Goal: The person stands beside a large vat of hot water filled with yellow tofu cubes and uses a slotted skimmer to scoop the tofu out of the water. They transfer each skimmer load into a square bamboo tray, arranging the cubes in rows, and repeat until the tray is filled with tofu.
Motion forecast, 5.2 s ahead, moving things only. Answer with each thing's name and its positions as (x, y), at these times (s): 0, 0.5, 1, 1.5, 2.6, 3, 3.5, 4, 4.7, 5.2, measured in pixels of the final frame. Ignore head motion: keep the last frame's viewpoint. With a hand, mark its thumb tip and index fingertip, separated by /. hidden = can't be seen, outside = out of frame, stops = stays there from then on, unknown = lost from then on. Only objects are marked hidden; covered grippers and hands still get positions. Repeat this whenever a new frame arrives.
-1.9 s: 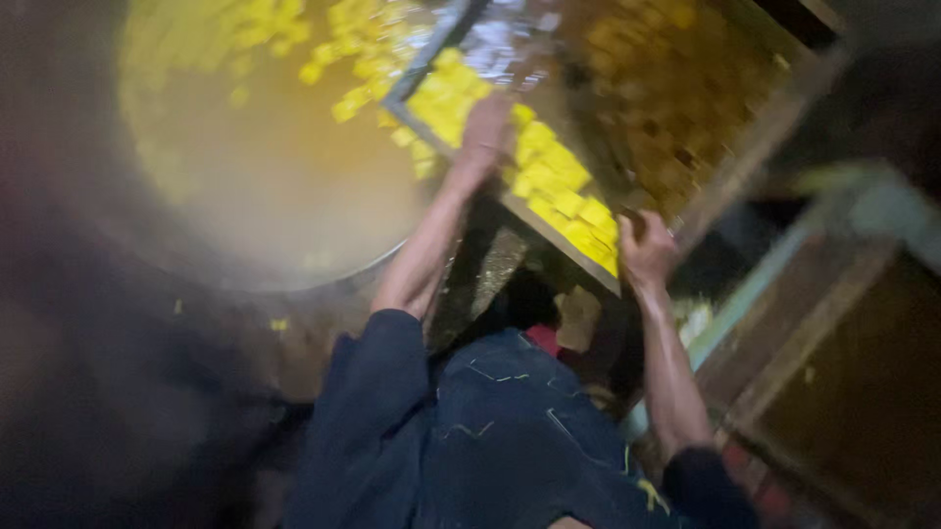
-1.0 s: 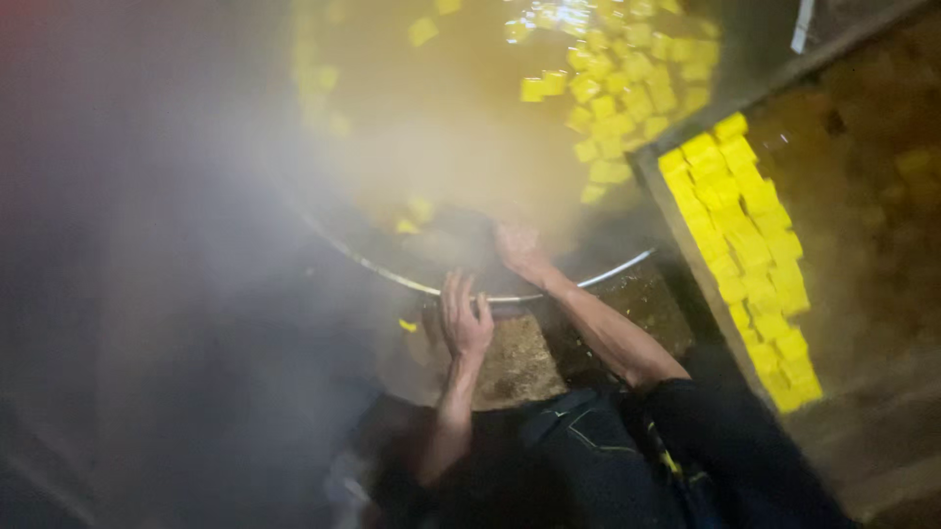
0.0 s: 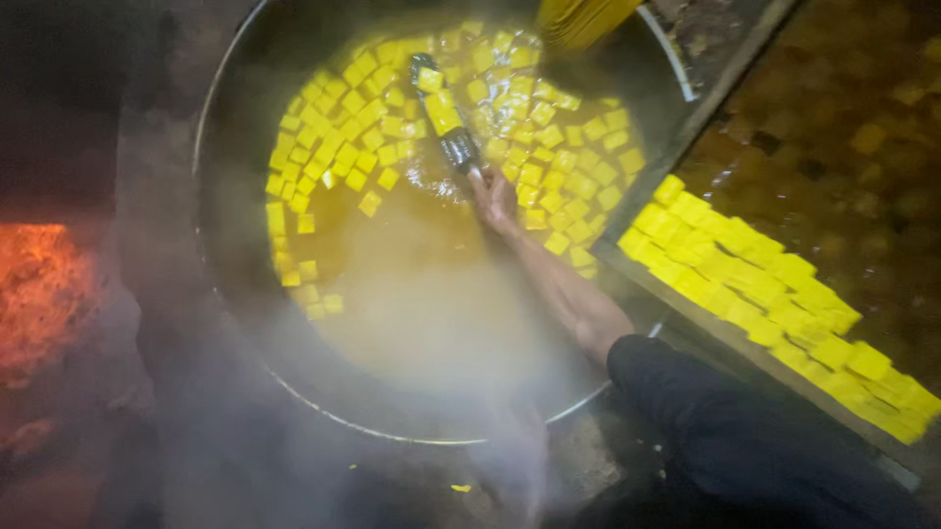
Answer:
black slotted skimmer: (451, 132) (722, 219) (939, 336) outside (503, 152) (480, 92) outside outside (719, 324) (568, 235)
scoop of yellow tofu cubes: (438, 103) (697, 178) (860, 315) (841, 335) hidden hidden hidden hidden hidden hidden
yellow tofu cube: hidden hidden hidden hidden hidden (456, 28) outside outside hidden hidden
left hand: (506, 386)/(487, 372) (515, 379)/(497, 365) (698, 343)/(698, 325) (829, 309)/(862, 280) (548, 381)/(518, 369) (542, 373)/(515, 363) (553, 358)/(537, 343) (923, 371)/outside (585, 361)/(564, 342) (562, 373)/(531, 361)
right hand: (465, 163)/(476, 169) (784, 285)/(782, 273) outside outside (503, 170)/(524, 172) (508, 149)/(512, 152) outside outside (772, 384)/(768, 365) (573, 271)/(575, 270)

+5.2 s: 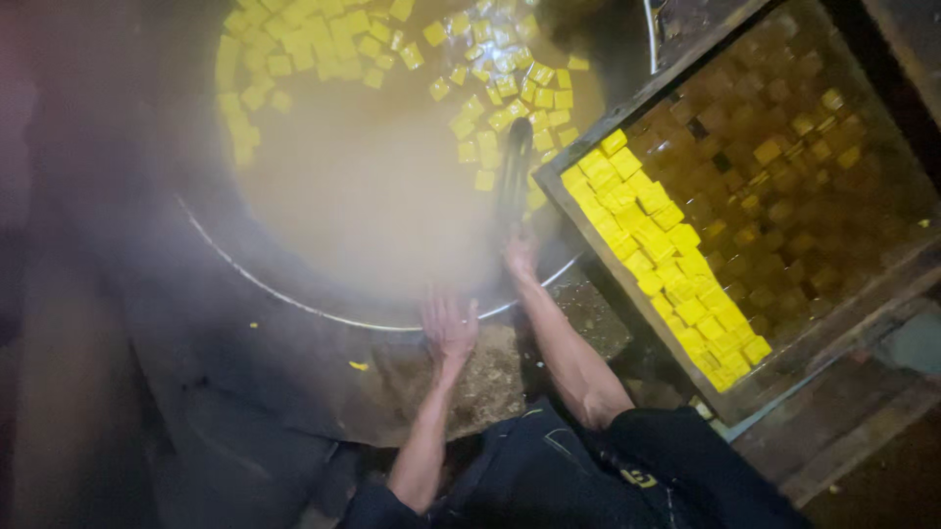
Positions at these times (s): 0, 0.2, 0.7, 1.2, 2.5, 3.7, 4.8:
black slotted skimmer: (516, 176) (520, 172) (490, 52) (583, 101) (739, 178) (323, 117) (739, 226)
scoop of yellow tofu cubes: hidden hidden (491, 10) (584, 50) hidden hidden hidden
scoop of yellow tofu cubes: hidden hidden hidden hidden hidden (288, 107) (688, 205)
left hand: (475, 302)/(450, 286) (478, 308)/(452, 286) (478, 308)/(454, 287) (468, 303)/(448, 286) (574, 212)/(586, 179) (454, 310)/(430, 297) (530, 245)/(528, 224)
right hand: (511, 209)/(513, 213) (511, 206)/(520, 223) (484, 71)/(498, 82) (613, 179)/(605, 190) (711, 275)/(717, 273) (357, 120)/(369, 118) (746, 292)/(767, 292)

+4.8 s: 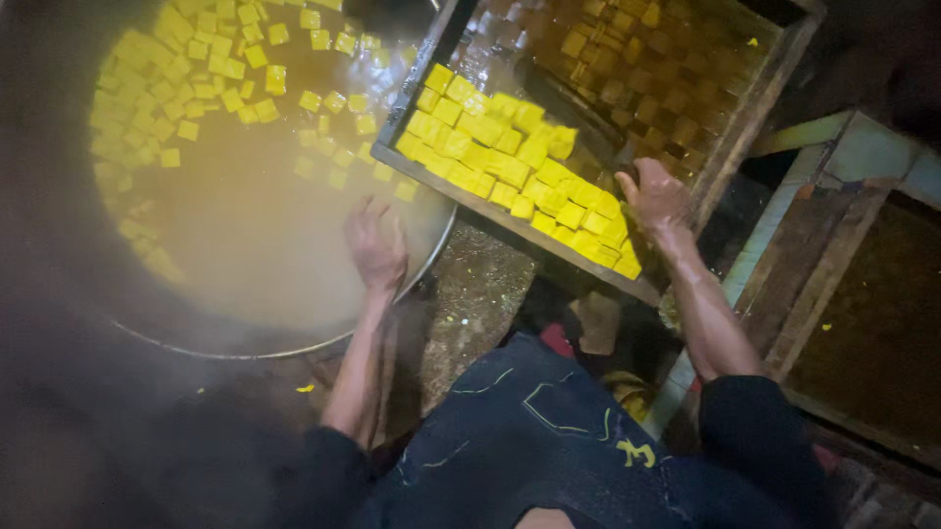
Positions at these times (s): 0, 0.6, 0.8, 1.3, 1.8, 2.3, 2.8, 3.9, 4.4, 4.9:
black slotted skimmer: (581, 121) (591, 153) (578, 144) (316, 163) (278, 100) (335, 75) (640, 167) (702, 180) (715, 188) (460, 174)
scoop of yellow tofu cubes: hidden hidden hidden hidden (258, 78) (297, 24) (611, 137) (615, 167) hidden hidden
left hand: (397, 220)/(384, 202) (500, 123)/(522, 93) (502, 139)/(509, 107) (369, 298)/(350, 290) (386, 309)/(359, 300) (372, 304)/(350, 302) (372, 282)/(359, 271) (618, 169)/(634, 135) (638, 180)/(647, 167) (365, 286)/(337, 274)
right hand: (615, 175)/(635, 167) (621, 207)/(641, 195) (621, 199)/(638, 187) (363, 197)/(374, 195) (288, 126)/(315, 139) (391, 123)/(398, 132) (687, 208)/(702, 199) (735, 244)/(756, 244) (740, 260)/(760, 256) (494, 215)/(491, 213)

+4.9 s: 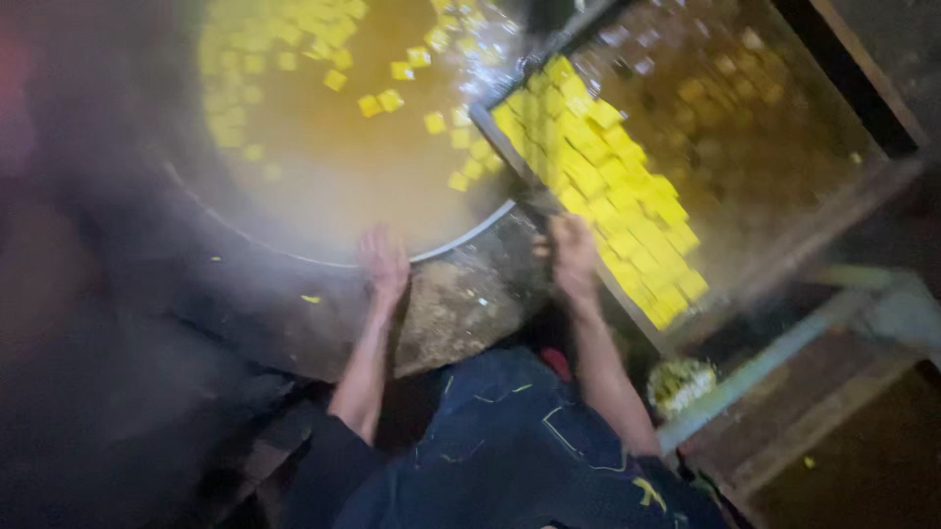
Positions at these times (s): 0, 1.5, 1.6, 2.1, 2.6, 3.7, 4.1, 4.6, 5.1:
black slotted skimmer: (541, 169) (592, 133) (648, 204) (762, 285) (776, 347) (506, 165) (470, 114) (479, 29) (410, 72)
yellow tofu cube: hidden (582, 88) (644, 159) (721, 97) (723, 91) hidden hidden hidden hidden
left hand: (406, 238)/(387, 216) (397, 255)/(379, 243) (392, 255)/(377, 242) (540, 208)/(538, 190) (733, 80)/(723, 45) (422, 242)/(405, 219) (419, 250)/(400, 233) (420, 257)/(405, 243) (423, 255)/(408, 243)
right hand: (556, 218)/(553, 216) (616, 225)/(615, 227) (672, 282)/(671, 282) (754, 374)/(772, 360) (768, 431)/(785, 421) (542, 224)/(541, 227) (452, 137)/(465, 134) (468, 30)/(490, 49) (423, 100)/(440, 109)

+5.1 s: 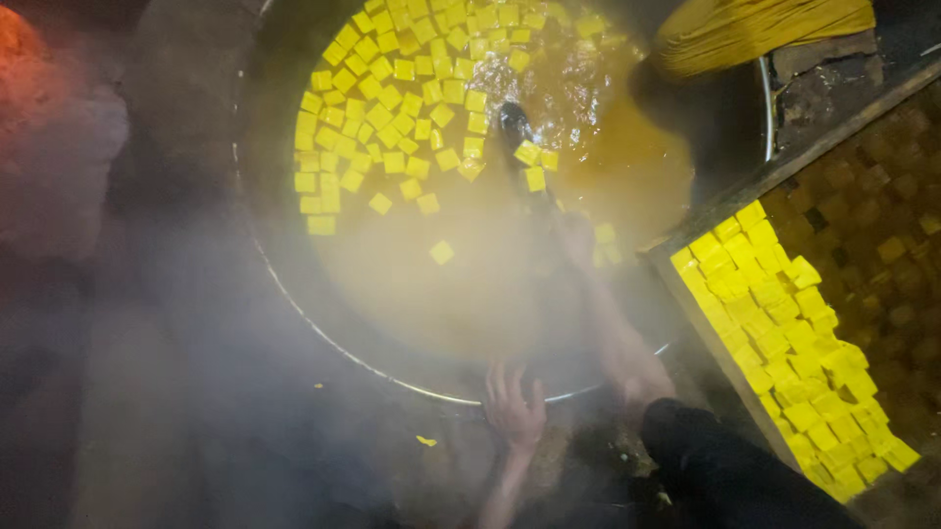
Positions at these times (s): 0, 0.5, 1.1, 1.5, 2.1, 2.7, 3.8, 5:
black slotted skimmer: (529, 169) (467, 116) (719, 186) (845, 267) (900, 376) (872, 331) (477, 233) (470, 175)
scoop of yellow tofu cubes: (535, 163) (443, 87) (704, 138) (827, 220) (785, 245) (797, 238) hidden hidden
left hand: (537, 381)/(518, 364) (535, 384)/(518, 370) (513, 366)/(497, 347) (567, 323)/(562, 308) (791, 246)/(817, 227) (808, 243)/(838, 225) (517, 374)/(489, 357) (493, 377)/(468, 364)
right hand: (544, 203)/(554, 209) (494, 139)/(495, 135) (769, 267)/(771, 259) (875, 325)/(885, 319) (921, 450)/(940, 460) (876, 399)/(894, 404) (492, 252)/(507, 242) (503, 196)/(513, 194)

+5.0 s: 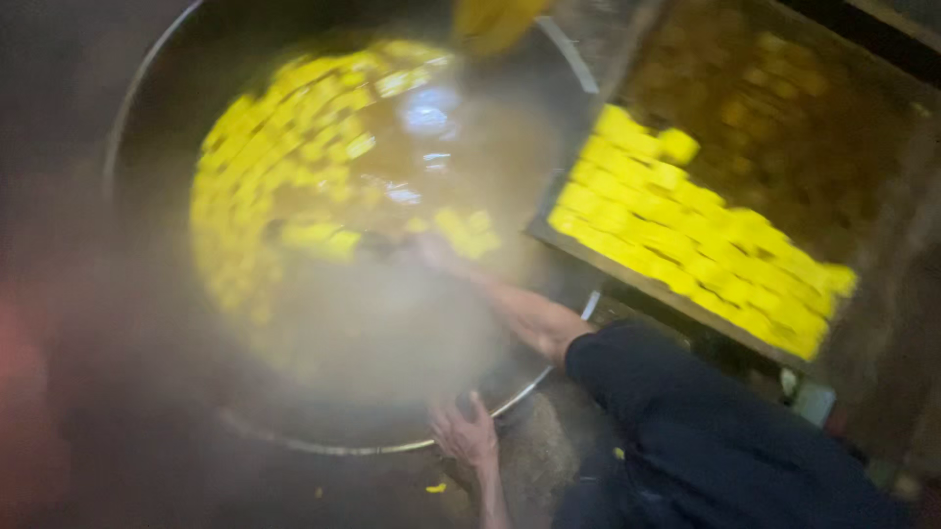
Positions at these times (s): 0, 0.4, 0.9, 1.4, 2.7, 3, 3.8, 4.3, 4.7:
black slotted skimmer: (346, 242) (408, 207) (747, 198) (763, 194) hidden (453, 248) (342, 185) (401, 176) (785, 214)
scoop of yellow tofu cubes: (319, 238) (379, 192) (732, 173) (701, 181) hidden hidden hidden hidden hidden
scoop of yellow tofu cubes: hidden hidden hidden hidden hidden hidden (302, 174) (363, 149) (759, 184)
left hand: (473, 394)/(446, 394) (452, 384)/(431, 382) (479, 354)/(469, 346) (635, 271)/(624, 255) (479, 333)/(461, 324) (469, 351)/(446, 349) (485, 361)/(471, 358) (472, 362)/(454, 357) (471, 347)/(458, 338)
right hand: (381, 245)/(394, 236) (484, 241)/(488, 234) (800, 246)/(809, 236) (788, 237)/(807, 229) unknown

